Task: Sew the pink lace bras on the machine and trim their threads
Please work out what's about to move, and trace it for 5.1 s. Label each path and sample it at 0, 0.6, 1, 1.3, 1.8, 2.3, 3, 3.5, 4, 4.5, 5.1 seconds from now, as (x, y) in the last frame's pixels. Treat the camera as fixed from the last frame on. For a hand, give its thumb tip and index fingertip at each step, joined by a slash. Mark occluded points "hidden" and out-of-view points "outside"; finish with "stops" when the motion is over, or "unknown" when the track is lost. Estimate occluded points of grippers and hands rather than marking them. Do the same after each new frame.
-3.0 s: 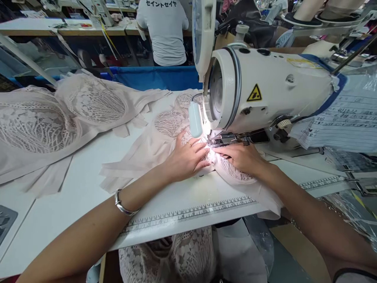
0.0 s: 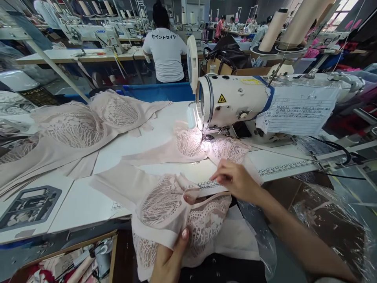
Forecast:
pink lace bra: (180, 219) (198, 277) (197, 276) outside outside (225, 252) (215, 254) (212, 248) (215, 242) (221, 254) (237, 253)
orange and black thread snips: hidden (252, 266) (233, 224) (232, 211) (226, 248) (241, 244) (260, 243) (257, 222) (255, 213) (274, 224) (264, 229)
left hand: (188, 223)/(186, 207) (205, 268)/(209, 272) (185, 227)/(169, 238) (180, 230)/(167, 237) (192, 223)/(180, 232) (229, 255)/(226, 241) (197, 229)/(193, 229) (189, 227)/(187, 228) (188, 221)/(186, 222) (206, 240)/(203, 230) (230, 230)/(223, 242)
right hand: (213, 173)/(214, 180) (228, 265)/(229, 278) (225, 250)/(233, 237) (225, 224)/(235, 221) (226, 275)/(224, 261) (226, 244)/(229, 254) (244, 249)/(249, 257) (239, 221)/(250, 227) (235, 211)/(237, 212) (252, 232)/(260, 235) (243, 237)/(246, 224)

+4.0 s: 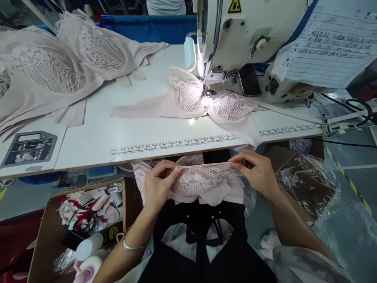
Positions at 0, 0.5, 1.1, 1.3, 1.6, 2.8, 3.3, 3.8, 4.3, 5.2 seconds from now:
pink lace bra: (205, 182) (210, 187) (222, 187) (224, 187) (226, 186) (224, 185) (224, 186) (232, 196) (216, 201) (171, 178)
orange and black thread snips: (247, 164) (265, 169) (254, 174) (248, 174) (260, 164) hidden hidden hidden hidden (227, 97)
left hand: (182, 167)/(180, 169) (197, 180)/(195, 174) (221, 174)/(213, 182) (222, 174)/(215, 182) (224, 174)/(217, 183) (240, 164)/(237, 171) (237, 167)/(236, 174) (222, 154)/(233, 150) (175, 204)/(165, 215) (196, 114)/(203, 111)
right hand: (228, 162)/(230, 164) (242, 174)/(249, 178) (232, 179)/(237, 170) (230, 181)/(230, 173) (241, 166)/(244, 171) (246, 155)/(235, 164) (231, 164)/(236, 158) (268, 217)/(269, 212) unknown

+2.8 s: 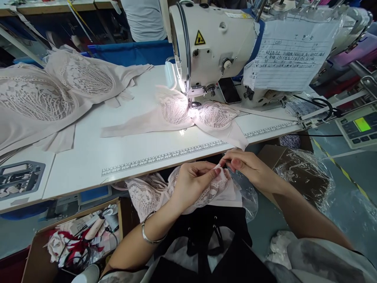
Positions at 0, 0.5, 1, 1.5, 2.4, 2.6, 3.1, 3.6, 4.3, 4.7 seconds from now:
pink lace bra: (215, 190) (215, 191) (224, 200) (206, 208) (167, 188) stops
orange and black thread snips: hidden hidden hidden hidden (211, 106) (210, 105) (208, 115) (206, 117) (203, 114) (205, 117)
left hand: (225, 169)/(225, 175) (224, 171)/(225, 178) (209, 161)/(219, 155) (166, 216)/(159, 230) (184, 126)/(191, 121) (185, 121)/(187, 125) (182, 118)/(189, 117) (180, 115)/(189, 115) (182, 114)/(188, 115) (192, 123)/(191, 114)
right hand: (229, 159)/(223, 169) (218, 169)/(223, 163) (256, 215)/(260, 211) unknown

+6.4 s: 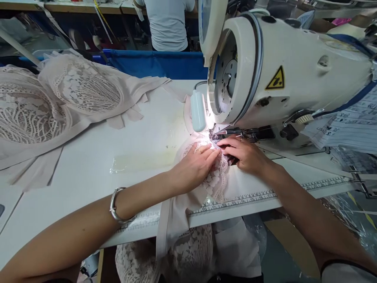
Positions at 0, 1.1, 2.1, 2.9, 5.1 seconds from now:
pink lace bra: (203, 161) (191, 153) (185, 148) (182, 142) hidden
left hand: (212, 162)/(218, 158) (205, 152)/(206, 153) (209, 157)/(204, 149) (206, 159)/(215, 156) unknown
right hand: (230, 151)/(222, 157) (229, 149)/(211, 150) (225, 152)/(215, 155) (223, 156)/(217, 159) unknown

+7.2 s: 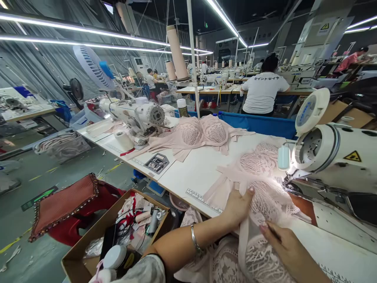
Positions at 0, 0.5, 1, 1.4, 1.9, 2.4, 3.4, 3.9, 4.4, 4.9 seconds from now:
pink lace bra: (259, 224) (255, 216) (258, 212) (308, 233) (293, 224) (294, 227) (294, 227) (295, 228) (288, 214) (287, 212)
orange and black thread snips: (273, 232) (267, 226) (278, 229) (327, 222) (299, 202) (295, 202) (287, 203) (292, 204) (299, 203) (307, 222)
left hand: (255, 182)/(252, 186) (248, 181)/(243, 192) (221, 159)/(217, 146) (286, 235)/(299, 226) (282, 204)/(284, 196) (285, 212)/(283, 195) (285, 209)/(284, 189) (277, 202)/(286, 204) (280, 202)/(277, 197) (284, 204)/(285, 207)
right hand: (257, 220)/(266, 240) (253, 215)/(258, 233) (273, 226)/(270, 234) (324, 228)/(329, 236) (291, 198)/(300, 207) (291, 198)/(291, 200) (293, 201)/(283, 191) (301, 204)/(285, 193) (296, 200)/(294, 203) (314, 223)/(294, 204)

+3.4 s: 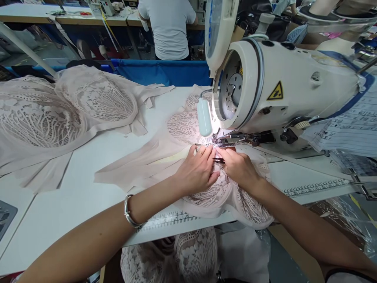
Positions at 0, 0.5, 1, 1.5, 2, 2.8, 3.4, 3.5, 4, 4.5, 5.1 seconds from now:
pink lace bra: (183, 123) (183, 123) (183, 123) (183, 123) (183, 123) (183, 123) (183, 123) (183, 123) (183, 123) (183, 123) (127, 95)
pink lace bra: (229, 186) (229, 187) (222, 179) (221, 176) (218, 171) (221, 166) (222, 168) (222, 167) (221, 160) (219, 157) (221, 161)
orange and black thread snips: (220, 160) (223, 161) (228, 157) (235, 169) (230, 164) (230, 157) (240, 172) (238, 170) (232, 160) (249, 152) (187, 169)
left hand: (219, 170)/(215, 149) (212, 168)/(219, 163) (214, 169)/(211, 162) (218, 170)/(219, 169) (219, 170)/(214, 166) (220, 174)/(218, 157) (221, 173)/(218, 159) (220, 171)/(218, 158) (215, 163)/(214, 152) (193, 122)/(192, 121) (62, 55)/(121, 63)
right hand: (223, 156)/(215, 149) (229, 157)/(216, 152) (225, 156)/(224, 159) (239, 167)/(224, 158) (235, 161)/(217, 152) (233, 153)/(220, 151) (241, 160)/(223, 160) (238, 158)/(222, 159) (235, 151)/(219, 152) (245, 149)/(241, 144) (180, 151)/(187, 175)

